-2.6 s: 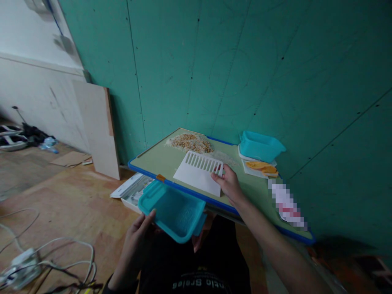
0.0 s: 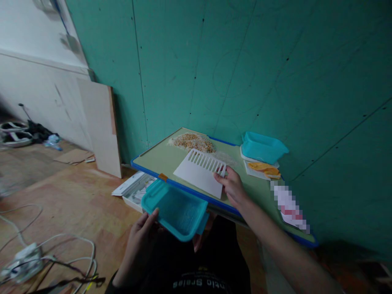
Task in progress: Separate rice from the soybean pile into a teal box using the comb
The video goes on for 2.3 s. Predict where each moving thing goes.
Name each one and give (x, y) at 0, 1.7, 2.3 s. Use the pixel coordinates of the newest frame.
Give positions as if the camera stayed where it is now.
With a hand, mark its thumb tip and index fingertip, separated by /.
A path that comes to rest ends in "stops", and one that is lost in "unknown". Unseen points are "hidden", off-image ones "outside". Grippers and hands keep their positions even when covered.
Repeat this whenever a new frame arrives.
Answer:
white slotted plastic comb: (201, 172) (236, 172) (247, 174)
right hand: (213, 173)/(217, 168) (245, 178)/(246, 174) (257, 181)/(258, 188)

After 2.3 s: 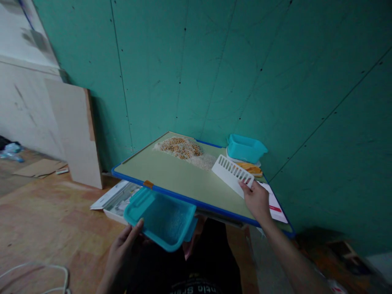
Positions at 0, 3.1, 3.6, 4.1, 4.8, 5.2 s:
teal plastic box: (161, 218) (174, 223) (174, 222) stops
white slotted plastic comb: (232, 175) (202, 178) (216, 175) (210, 179) (200, 184) (203, 179)
left hand: (147, 223)/(146, 223) (158, 222)/(158, 223) unknown
right hand: (241, 181)/(242, 187) (214, 183)/(213, 186) (226, 177)/(231, 166) (220, 181)/(225, 170) (211, 186)/(217, 174) (215, 181)/(221, 170)

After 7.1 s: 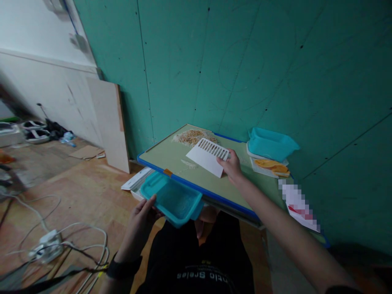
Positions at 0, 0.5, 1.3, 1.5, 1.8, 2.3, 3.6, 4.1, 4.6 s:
teal plastic box: (171, 198) (172, 199) (173, 199) (173, 199) (173, 199) (173, 199) (180, 206) stops
white slotted plastic comb: (209, 157) (196, 162) (193, 163) (189, 166) (190, 164) (187, 167) (244, 165) (226, 156) (216, 154)
left hand: (157, 196)/(156, 202) (157, 195)/(156, 204) (159, 195)/(157, 205) (159, 195)/(158, 202) (160, 195)/(157, 203) (160, 194)/(157, 204) (167, 205)/(164, 211) stops
right hand: (216, 158)/(224, 151) (205, 163)/(211, 154) (202, 165)/(210, 156) (200, 167)/(207, 157) (200, 165)/(207, 157) (198, 167)/(205, 157) (255, 172)/(256, 172) (235, 160)/(237, 163) (226, 160)/(226, 163)

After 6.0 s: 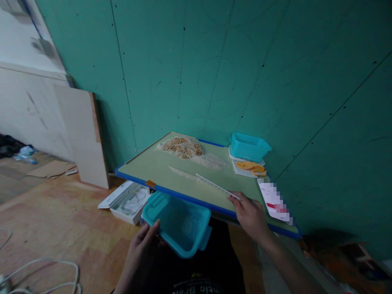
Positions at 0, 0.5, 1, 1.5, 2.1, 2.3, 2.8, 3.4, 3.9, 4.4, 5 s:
teal plastic box: (177, 223) (176, 222) (176, 222) (175, 222) (175, 222) (174, 222) (172, 221) (167, 219) stops
white slotted plastic comb: (217, 186) (227, 183) (210, 180) (204, 179) (195, 184) (203, 177) (217, 175) (192, 173) (188, 179) (187, 178) (198, 170)
left hand: (162, 222)/(160, 229) (161, 221)/(161, 224) (160, 221)/(161, 224) (159, 221)/(161, 224) (158, 221)/(160, 224) (157, 221)/(159, 225) (155, 221)/(157, 226) (151, 220)/(152, 225) (152, 220)/(154, 223) (153, 220)/(154, 223) (151, 221)/(152, 226)
right hand: (232, 198)/(226, 196) (237, 189)/(238, 189) (220, 180)/(221, 179) (214, 181)/(216, 179) (207, 184)/(209, 182) (215, 178)/(217, 176) (225, 177)/(229, 175) (202, 174)/(205, 173) (199, 180)/(202, 179) (198, 179)/(201, 178) (208, 173)/(210, 171)

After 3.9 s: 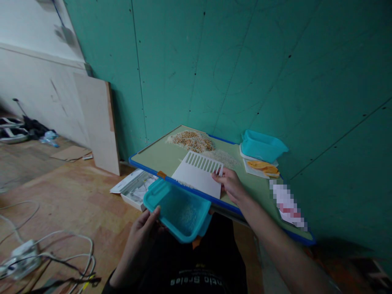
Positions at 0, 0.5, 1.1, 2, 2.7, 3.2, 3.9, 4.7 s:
teal plastic box: (178, 210) (178, 210) (178, 210) (178, 209) (173, 207) (174, 206) (173, 206) (168, 201)
white slotted plastic comb: (198, 173) (198, 172) (209, 165) (217, 171) (194, 167) (192, 170) (212, 161) (191, 156)
left hand: (162, 209)/(164, 212) (163, 209)/(164, 212) (162, 210)/(162, 215) (162, 209)/(162, 214) (157, 207)/(159, 210) (157, 204)/(159, 211) (157, 205)/(158, 212) (155, 200)/(157, 203)
right hand: (209, 175)/(212, 174) (209, 174)/(211, 173) (219, 169)/(221, 167) (225, 172)/(228, 172) (204, 169)/(207, 168) (202, 172)/(205, 170) (221, 163)/(224, 162) (199, 158)/(203, 156)

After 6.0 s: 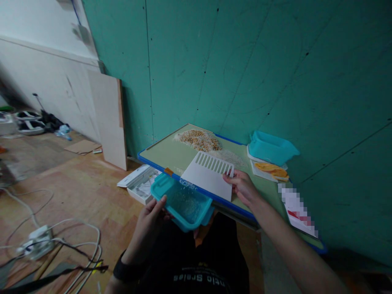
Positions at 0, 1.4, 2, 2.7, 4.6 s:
teal plastic box: (182, 202) (169, 195) (176, 200) (187, 211) (190, 214)
white slotted plastic comb: (209, 174) (190, 161) (193, 164) (260, 174) (219, 155)
left hand: (168, 197)/(166, 205) (155, 191)/(152, 199) (162, 196)/(161, 204) (173, 207)/(171, 209) (176, 209)/(171, 215)
right hand: (221, 177)/(223, 175) (198, 163)/(201, 161) (207, 164)/(209, 163) (271, 182)/(270, 184) (229, 165)/(226, 166)

